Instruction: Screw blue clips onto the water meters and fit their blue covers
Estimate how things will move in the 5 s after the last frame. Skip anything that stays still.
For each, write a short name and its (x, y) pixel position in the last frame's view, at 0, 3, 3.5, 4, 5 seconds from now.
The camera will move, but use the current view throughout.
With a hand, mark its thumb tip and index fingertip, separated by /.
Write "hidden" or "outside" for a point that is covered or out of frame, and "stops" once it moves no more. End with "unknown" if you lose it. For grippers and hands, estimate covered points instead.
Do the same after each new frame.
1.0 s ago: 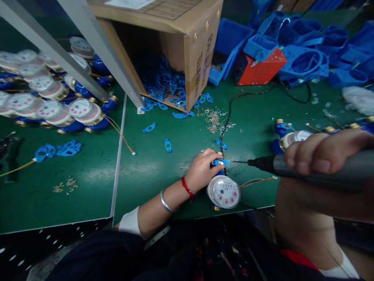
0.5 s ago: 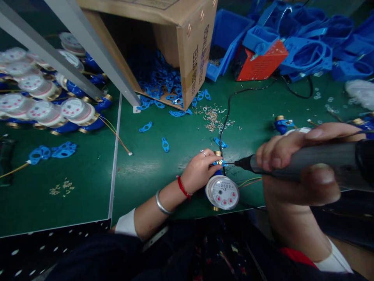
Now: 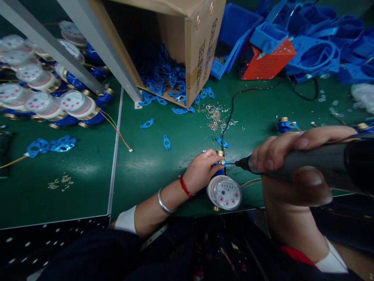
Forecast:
grey and black electric screwdriver: hidden (250, 175) (226, 178) (224, 174) (244, 173)

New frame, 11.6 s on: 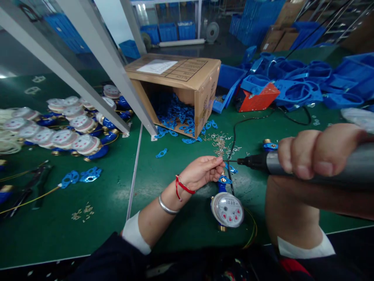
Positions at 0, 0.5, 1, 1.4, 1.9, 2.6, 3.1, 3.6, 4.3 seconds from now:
grey and black electric screwdriver: hidden hidden (333, 184) (319, 185) (286, 176) (277, 146) (260, 137) (268, 173) (264, 174)
tiny metal screw: (224, 161) (226, 164) (240, 176) (235, 182) hidden hidden hidden hidden hidden
left hand: (224, 159)/(224, 167) (226, 160)/(225, 169) (227, 183)/(228, 172) (229, 184)/(229, 178) (228, 184)/(229, 179) (227, 184)/(227, 179) (226, 181)/(225, 175) (220, 176)/(220, 173) (222, 180)/(224, 176)

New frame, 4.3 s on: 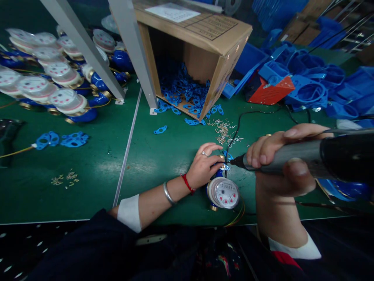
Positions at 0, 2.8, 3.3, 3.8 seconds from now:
grey and black electric screwdriver: (313, 158) (301, 171) (291, 168) (277, 167)
right hand: (288, 165)/(297, 140) (299, 184)/(306, 155) (289, 178)/(288, 151) (255, 176)/(261, 154)

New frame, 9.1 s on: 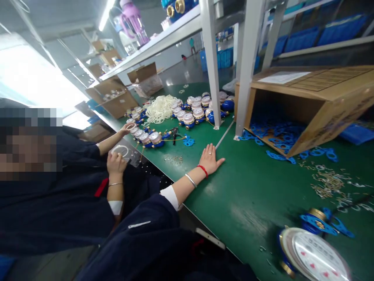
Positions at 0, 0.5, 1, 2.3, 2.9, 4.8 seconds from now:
left hand: (227, 159)/(219, 147) (229, 164)/(219, 150) (310, 182)/(311, 175) (322, 184)/(327, 181) (327, 191)/(328, 194) (360, 213)/(356, 218)

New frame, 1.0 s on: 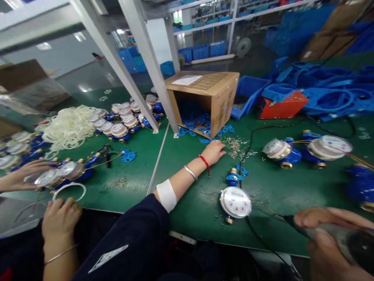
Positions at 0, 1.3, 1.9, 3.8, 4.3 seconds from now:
grey and black electric screwdriver: (342, 244) (349, 212) (352, 220) hidden hidden
left hand: (226, 152)/(226, 147) (232, 151)/(233, 148) (235, 154)/(236, 156) (242, 163)/(243, 167) (247, 165)/(249, 172)
right hand: (316, 228)/(331, 212) (298, 199)/(314, 186) (291, 203)/(310, 188) unknown

